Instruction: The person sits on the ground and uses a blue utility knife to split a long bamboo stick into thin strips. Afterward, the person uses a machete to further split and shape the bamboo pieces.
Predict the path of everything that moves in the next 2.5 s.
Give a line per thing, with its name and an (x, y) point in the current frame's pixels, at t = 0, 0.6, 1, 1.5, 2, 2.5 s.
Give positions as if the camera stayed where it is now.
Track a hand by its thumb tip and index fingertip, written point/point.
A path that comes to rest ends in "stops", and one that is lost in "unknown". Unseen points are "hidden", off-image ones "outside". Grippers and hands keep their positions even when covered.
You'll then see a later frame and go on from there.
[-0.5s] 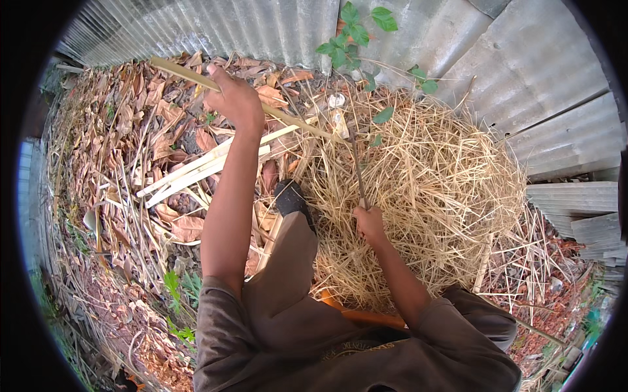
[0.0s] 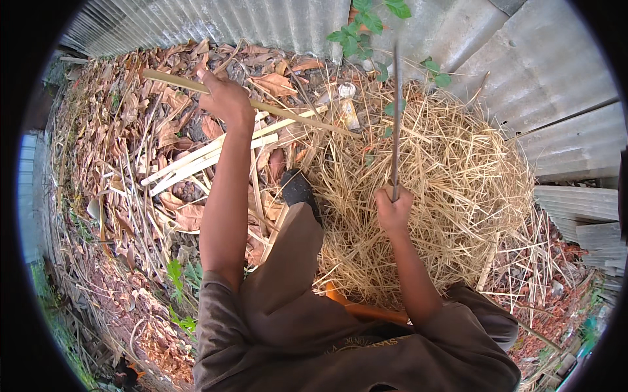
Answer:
long bamboo strip: (260, 106) (259, 81) (264, 89) (243, 91) (244, 89) (221, 88)
machete: (396, 132) (407, 122) (387, 124) (381, 112) (375, 146) (398, 160)
left hand: (201, 71)/(226, 83) (201, 24)/(230, 55) (201, 39)/(231, 63) (178, 55)/(209, 70) (178, 57)/(206, 73) (147, 43)/(178, 63)
right hand: (378, 193)/(381, 202) (387, 184)/(395, 196) (376, 183)/(385, 196) (355, 178)/(357, 186) (350, 193)/(352, 199) (391, 208)/(396, 214)

